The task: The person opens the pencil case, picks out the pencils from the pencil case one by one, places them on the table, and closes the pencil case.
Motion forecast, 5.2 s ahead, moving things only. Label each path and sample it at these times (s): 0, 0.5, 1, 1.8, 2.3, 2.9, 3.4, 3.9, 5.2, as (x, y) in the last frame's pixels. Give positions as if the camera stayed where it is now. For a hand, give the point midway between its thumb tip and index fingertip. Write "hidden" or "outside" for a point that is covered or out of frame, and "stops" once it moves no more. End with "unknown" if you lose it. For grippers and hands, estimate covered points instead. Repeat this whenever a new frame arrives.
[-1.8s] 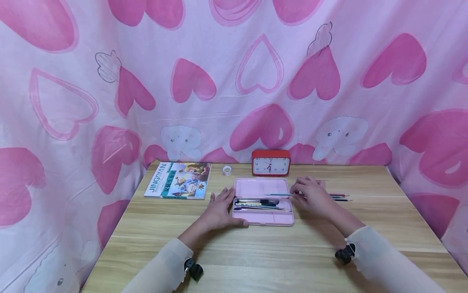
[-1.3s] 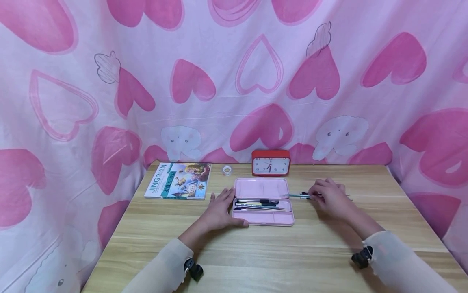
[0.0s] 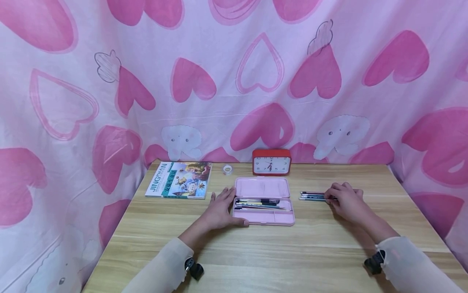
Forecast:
right hand: (329, 203) (329, 203) (322, 198) (296, 202) (284, 210) (280, 210) (277, 209) (274, 208) (257, 207)

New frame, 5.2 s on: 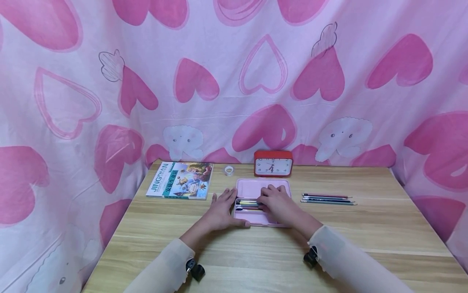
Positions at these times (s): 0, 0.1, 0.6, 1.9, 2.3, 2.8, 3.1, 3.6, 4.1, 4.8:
teal pencil: (260, 207) (260, 207) (263, 203) (301, 197) (318, 199) (327, 203) stops
right hand: (259, 209) (259, 208) (262, 207) (301, 200) (318, 201) (328, 205) (329, 205) (329, 205) (329, 205) (324, 203)

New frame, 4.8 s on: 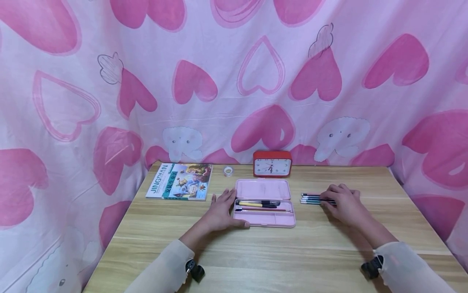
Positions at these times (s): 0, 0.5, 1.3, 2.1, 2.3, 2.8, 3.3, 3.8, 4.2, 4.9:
red pencil: (263, 210) (263, 210) (263, 210) hidden hidden hidden hidden (262, 202) (264, 202) (274, 198)
right hand: (323, 202) (307, 201) (288, 210) (282, 212) (282, 212) (278, 210) (269, 208) (262, 208) (266, 206) (280, 202)

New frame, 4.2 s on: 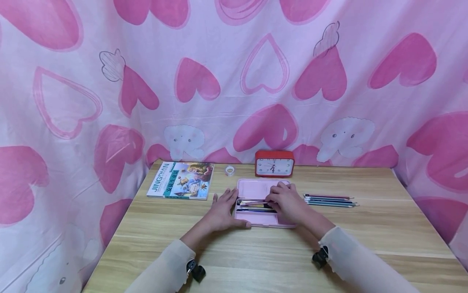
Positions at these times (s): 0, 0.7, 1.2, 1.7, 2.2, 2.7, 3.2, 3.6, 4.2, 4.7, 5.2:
red pencil: (265, 203) (276, 199) (294, 197) (312, 199) (325, 202) (330, 206) stops
right hand: (268, 206) (282, 203) (298, 201) (317, 201) (330, 205) (335, 208) (335, 209) (336, 210) (335, 210) (324, 205) (301, 201)

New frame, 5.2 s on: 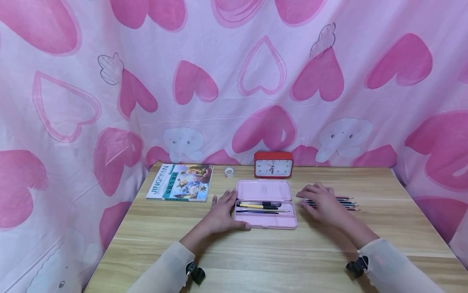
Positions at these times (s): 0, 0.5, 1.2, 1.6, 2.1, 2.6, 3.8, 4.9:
right hand: (300, 202) (285, 208) (281, 214) (279, 214) (278, 213) (274, 212) (260, 211) (270, 205)

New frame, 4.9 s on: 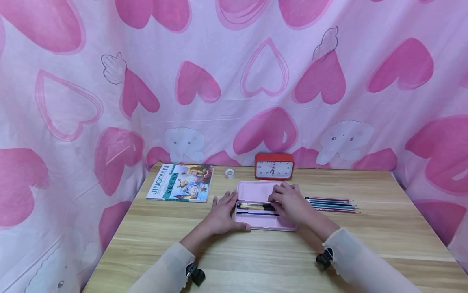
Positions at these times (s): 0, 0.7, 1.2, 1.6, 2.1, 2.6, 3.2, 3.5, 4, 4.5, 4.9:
pale yellow pencil: (266, 204) (286, 202) (313, 206) (327, 209) (331, 212) stops
right hand: (271, 207) (296, 206) (316, 208) (326, 211) (331, 214) (333, 214) (333, 215) (332, 214) (317, 208) (298, 207) (289, 213)

